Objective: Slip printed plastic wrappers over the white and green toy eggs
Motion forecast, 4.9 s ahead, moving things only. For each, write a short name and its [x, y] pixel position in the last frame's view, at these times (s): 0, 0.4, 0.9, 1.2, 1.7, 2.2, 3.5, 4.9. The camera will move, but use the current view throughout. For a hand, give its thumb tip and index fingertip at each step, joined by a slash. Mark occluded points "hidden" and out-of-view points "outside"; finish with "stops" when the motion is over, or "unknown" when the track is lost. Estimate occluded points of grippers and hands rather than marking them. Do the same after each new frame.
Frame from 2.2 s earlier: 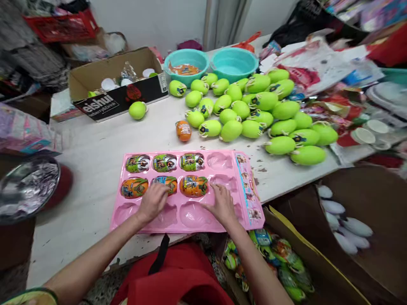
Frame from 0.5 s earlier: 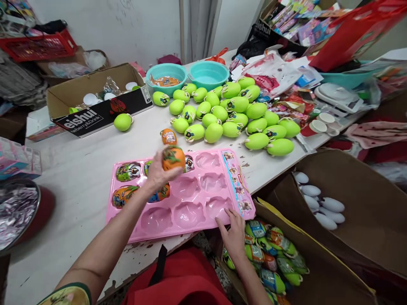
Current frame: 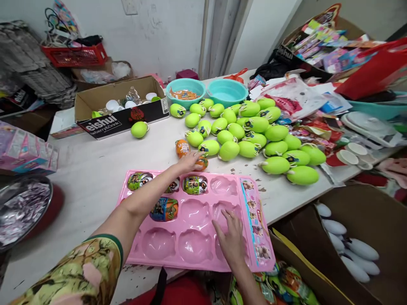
pink plastic egg tray: [194, 220] [187, 206] stops
blue and orange wrapped egg: [164, 208] [164, 208] [164, 208] [164, 208] [164, 208] [161, 211] [173, 155] [173, 155]
green and white wrapped egg: [195, 184] [195, 184] [200, 186] [194, 186] [186, 152] [189, 156] stops
green and white wrapped egg: [172, 184] [172, 184] [172, 184] [172, 184] [172, 184] [172, 184] [158, 145] [163, 134]
left hand: [202, 165]/[204, 151] [183, 181]/[182, 169] [201, 189]/[203, 186] [207, 197]/[209, 184] [190, 151]/[185, 142] [176, 221]/[175, 221] [162, 150]/[158, 139] [131, 169]/[127, 167]
right hand: [217, 222]/[223, 212] [197, 192]/[209, 179] [199, 203]/[212, 184] [199, 203]/[210, 186] [200, 202]/[212, 186] [188, 207]/[191, 195] [181, 205]/[193, 185] [161, 213]/[167, 187]

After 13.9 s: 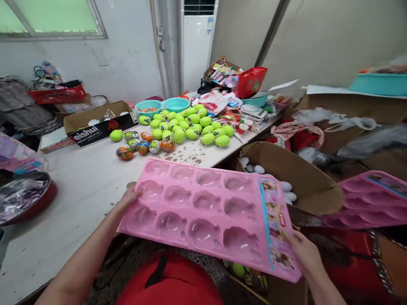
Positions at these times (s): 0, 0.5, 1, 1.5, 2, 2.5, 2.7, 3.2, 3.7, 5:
pink plastic egg tray: [205, 212] [164, 181] [160, 174] [156, 167] stops
orange wrapped egg: [167, 146] [167, 146] [167, 146] [167, 146] [167, 146] [167, 146] [167, 146] [167, 146] [167, 146] [161, 155]
blue and orange wrapped egg: [144, 148] [144, 148] [144, 148] [144, 148] [144, 148] [146, 146] [149, 152] [146, 156] [147, 164] [142, 158]
orange wrapped egg: [125, 153] [125, 153] [128, 153] [126, 161] [124, 164] [123, 155] stops
left hand: [150, 193]/[150, 191] [113, 191]/[113, 191] [129, 159]/[130, 149] [127, 171]/[127, 160] [126, 164]/[126, 168] [140, 149]/[142, 143] [152, 151]/[154, 142] [147, 153]/[143, 151] [143, 164]/[145, 162] [157, 160]/[156, 157]

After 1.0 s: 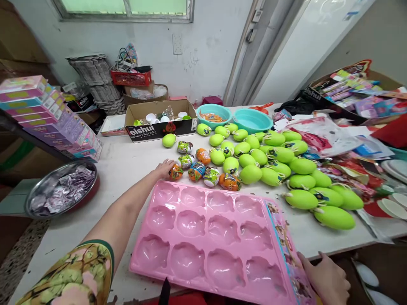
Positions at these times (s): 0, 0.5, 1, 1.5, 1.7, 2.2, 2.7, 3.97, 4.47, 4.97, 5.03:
pink plastic egg tray: [217, 241] [216, 227] stops
orange wrapped egg: [230, 181] [230, 181] [230, 181] [230, 181] [230, 181] [230, 181] [230, 181] [222, 202] [219, 206] [218, 196] [218, 196]
blue and orange wrapped egg: [196, 172] [196, 172] [196, 172] [199, 171] [198, 177] [198, 189] [194, 200] [193, 192] stops
orange wrapped egg: [175, 172] [172, 191] [168, 191] [172, 183] stops
left hand: [172, 177]/[177, 162] [168, 200]/[171, 180] [169, 189]/[166, 187] [191, 173]/[196, 163] [203, 177]/[207, 163] [200, 185]/[193, 176] [189, 197]/[190, 190] [211, 205]/[208, 191] [223, 199]/[214, 202] [215, 153]/[204, 151] [213, 153]/[202, 149]

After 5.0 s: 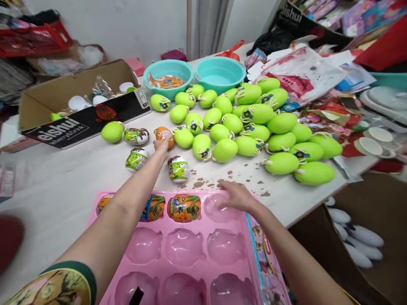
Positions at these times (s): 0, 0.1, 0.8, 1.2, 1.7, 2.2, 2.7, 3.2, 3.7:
orange wrapped egg: [164, 137] [166, 137] [228, 212] [224, 208] [216, 190] stops
green and white wrapped egg: [178, 169] [178, 169] [178, 169] [178, 169] [142, 166] [115, 238] [113, 237] stops
green and white wrapped egg: [137, 159] [137, 159] [137, 159] [137, 159] [137, 159] [137, 159] [137, 159] [147, 161] [154, 231]
left hand: [176, 136]/[164, 135] [174, 136]/[161, 134] [219, 219]/[229, 206] [219, 201]/[214, 189] [149, 188]/[142, 153] [110, 239]/[112, 220] [106, 227]/[98, 228] [156, 175]/[151, 156] [161, 244]/[161, 221]
right hand: [216, 203]/[217, 189] [224, 204]/[228, 194] [229, 202]/[239, 201] [232, 208]/[237, 199] [210, 188]/[213, 174] [122, 245]/[122, 221] [129, 244]/[127, 222] [166, 248]/[176, 227] [170, 251]/[174, 241]

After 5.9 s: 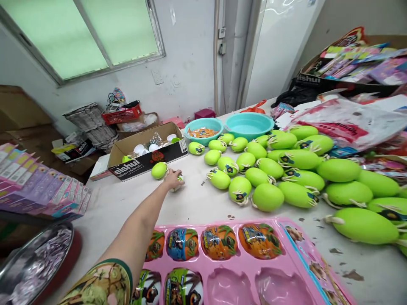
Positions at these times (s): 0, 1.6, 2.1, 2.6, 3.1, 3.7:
green and white wrapped egg: [176, 180] [222, 280] [213, 283] stops
left hand: [183, 183]/[181, 174] outside/[245, 294] outside outside outside outside

